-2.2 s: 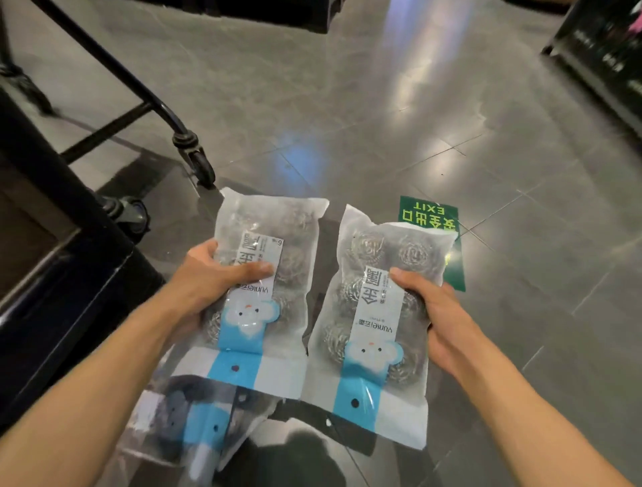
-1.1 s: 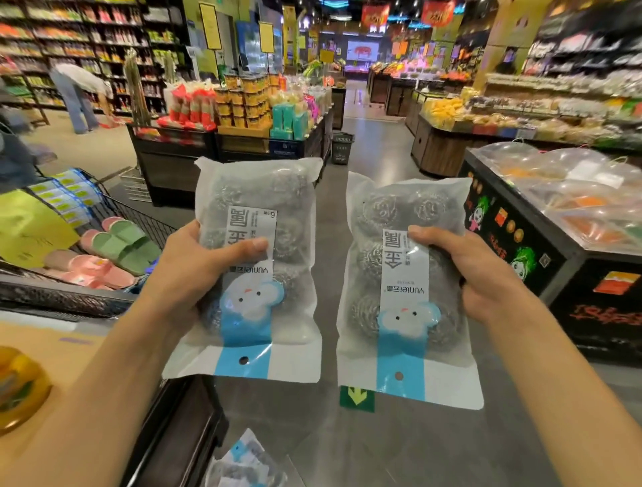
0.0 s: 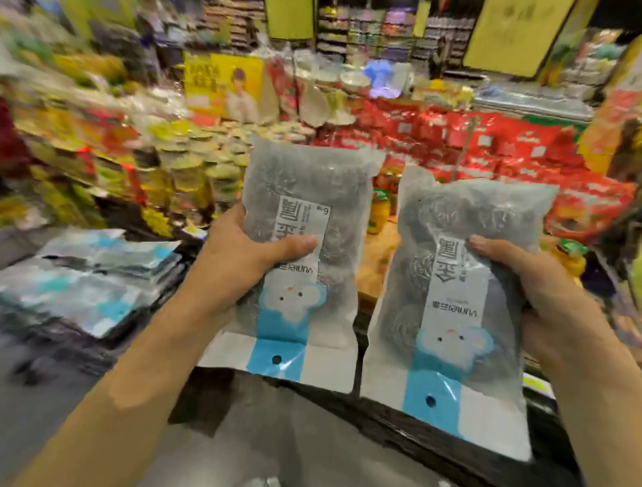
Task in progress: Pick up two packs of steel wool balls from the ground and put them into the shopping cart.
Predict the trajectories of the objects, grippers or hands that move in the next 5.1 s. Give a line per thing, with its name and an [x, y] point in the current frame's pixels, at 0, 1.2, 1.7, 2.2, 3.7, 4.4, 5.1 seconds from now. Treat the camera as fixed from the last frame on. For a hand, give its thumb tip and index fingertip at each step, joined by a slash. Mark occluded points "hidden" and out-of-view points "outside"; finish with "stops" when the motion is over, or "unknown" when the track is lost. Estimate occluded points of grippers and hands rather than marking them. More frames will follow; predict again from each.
steel wool pack with blue and white label: [296, 263] outside outside outside outside hidden hidden
steel wool pack with blue and white label: [456, 306] [78, 172] [63, 186] [87, 246] [26, 204] hidden hidden
left hand: [316, 245]/[295, 214] outside outside outside outside [265, 211]/[287, 191] outside
right hand: [472, 244]/[458, 235] [53, 144]/[52, 146] [34, 164]/[33, 163] [66, 230]/[78, 220] [49, 177]/[69, 158] [306, 247]/[353, 230] outside

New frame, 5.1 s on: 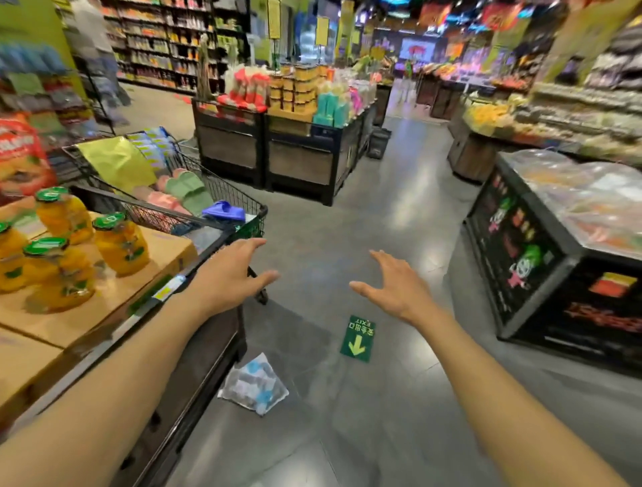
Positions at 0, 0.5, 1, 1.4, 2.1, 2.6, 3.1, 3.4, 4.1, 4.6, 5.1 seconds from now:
steel wool pack with blue and white label: [248, 389] [248, 389] [248, 389] [248, 389] [252, 388] [239, 400] [250, 392] [255, 368] [226, 199] outside hidden
steel wool pack with blue and white label: [264, 376] [264, 376] [264, 376] [264, 376] [264, 376] [260, 386] [277, 372] [296, 343] [306, 169] [107, 209] hidden
left hand: [278, 273]/[263, 238] [255, 227]/[239, 213] [255, 289]/[242, 281] [260, 357]/[251, 348] [243, 380]/[233, 377] [236, 390]/[220, 402] [253, 382]/[245, 380] [260, 357]/[252, 353] [237, 180]/[215, 171] outside unknown
right hand: [350, 282]/[369, 249] [293, 237]/[307, 216] [279, 294]/[284, 278] [268, 361]/[269, 345] [270, 374]/[279, 367] [259, 389]/[257, 385] [278, 374]/[276, 367] [296, 347]/[294, 340] [313, 173]/[301, 165] [130, 220]/[92, 206] unknown

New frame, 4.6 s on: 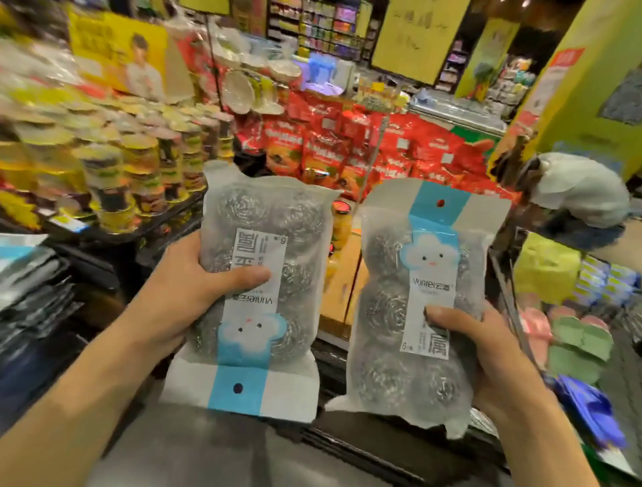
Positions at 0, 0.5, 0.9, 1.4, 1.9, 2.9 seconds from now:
steel wool pack with blue and white label: [257, 293] outside outside outside outside outside
steel wool pack with blue and white label: [423, 303] [103, 206] [2, 179] outside outside outside
left hand: [266, 279]/[261, 247] outside outside outside outside outside
right hand: [420, 330]/[416, 291] [85, 205]/[79, 193] outside outside outside outside

